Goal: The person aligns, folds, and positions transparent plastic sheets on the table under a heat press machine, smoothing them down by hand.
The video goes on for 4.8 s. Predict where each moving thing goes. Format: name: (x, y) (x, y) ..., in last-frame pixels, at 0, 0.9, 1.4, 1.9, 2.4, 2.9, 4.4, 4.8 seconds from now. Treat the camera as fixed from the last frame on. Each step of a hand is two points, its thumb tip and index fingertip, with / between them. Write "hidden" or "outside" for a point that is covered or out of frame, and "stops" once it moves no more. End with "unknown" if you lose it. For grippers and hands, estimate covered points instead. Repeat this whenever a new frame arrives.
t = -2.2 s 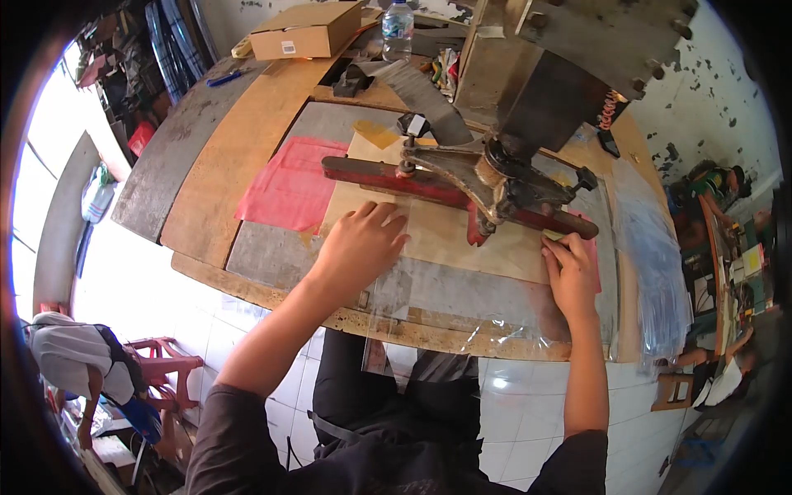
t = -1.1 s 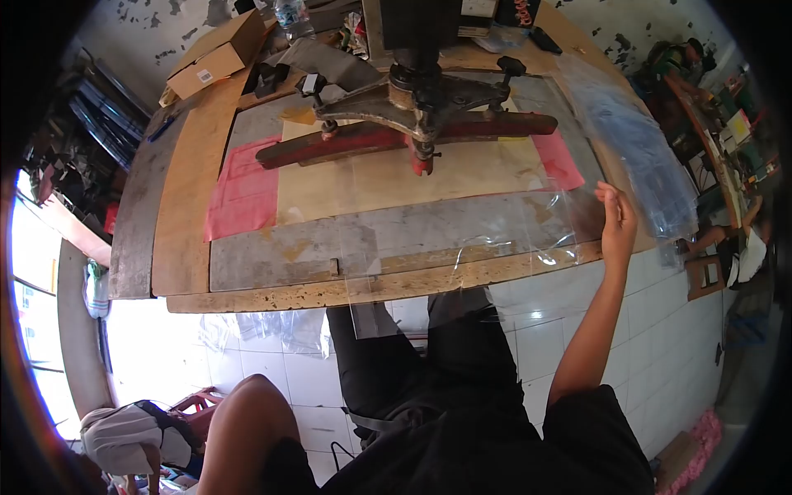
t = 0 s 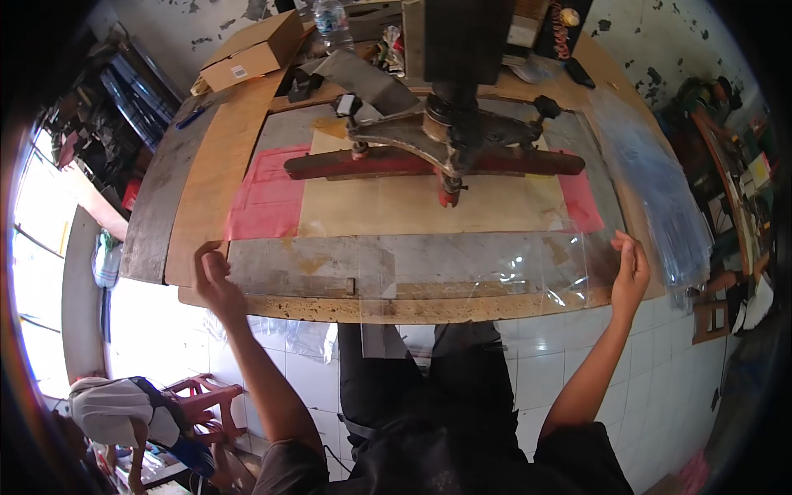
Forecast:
transparent plastic sheet: (470, 257) (470, 257) (470, 257) (471, 256) (461, 256) (460, 280) (444, 285) (445, 284)
left hand: (205, 252)/(219, 245) (204, 252)/(227, 245) (214, 249)/(233, 248) (227, 250)/(241, 253) (235, 248)/(242, 252) (369, 280)/(364, 249) (346, 268)/(357, 248) (347, 273)/(359, 249)
right hand: (627, 241)/(619, 233) (629, 240)/(620, 234) (612, 244)/(610, 236) (564, 225)/(572, 217) (547, 215)/(553, 209) (569, 255)/(568, 244) (549, 246)/(556, 225) (550, 246)/(558, 226)

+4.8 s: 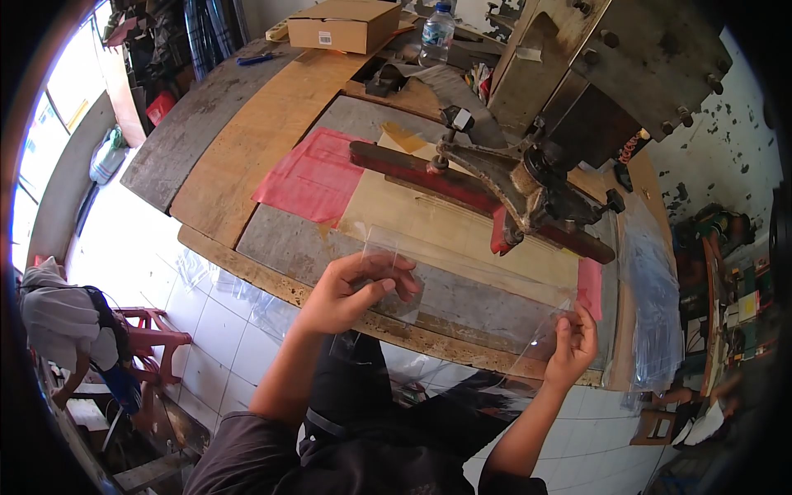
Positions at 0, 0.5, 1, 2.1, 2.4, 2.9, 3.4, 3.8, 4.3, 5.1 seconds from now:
transparent plastic sheet: (454, 322) (452, 326) (450, 332) (447, 333) (448, 330) (450, 333) (426, 360) (547, 469) (567, 470) (419, 326)
left hand: (388, 284)/(408, 265) (389, 286)/(404, 274) (387, 286)/(401, 287) (386, 284)/(395, 274) (386, 274)/(394, 275) (388, 271)/(392, 286) (408, 320)/(431, 309) outside (464, 389)/(505, 354) (377, 252)/(397, 233)
right hand: (562, 319)/(573, 304) (563, 323)/(574, 311) (563, 330)/(576, 320) (566, 327)/(576, 314) (559, 324)/(566, 311) (552, 334)/(562, 322) (449, 407)/(494, 348) outside/(618, 426) unknown

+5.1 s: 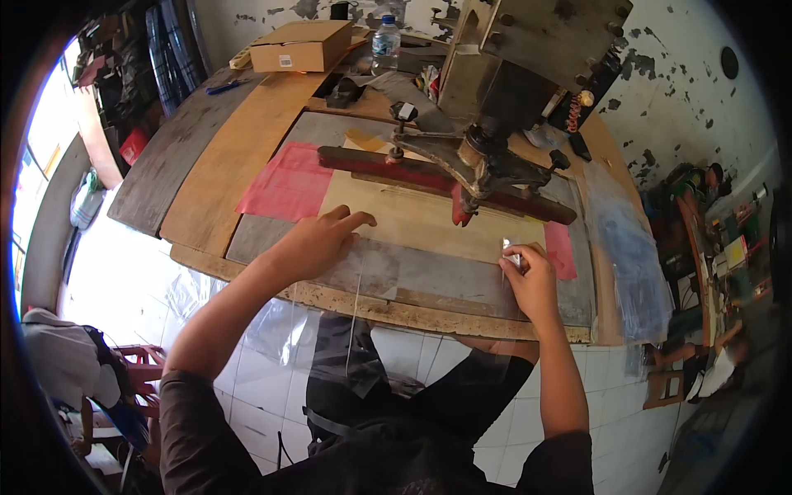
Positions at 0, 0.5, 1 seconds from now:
transparent plastic sheet: (402, 309) (418, 283) (423, 267)
left hand: (352, 238)/(367, 219) (365, 219)/(389, 206) (362, 210)/(385, 197)
right hand: (503, 262)/(509, 252) (507, 247)/(514, 232) (505, 242)/(514, 226)

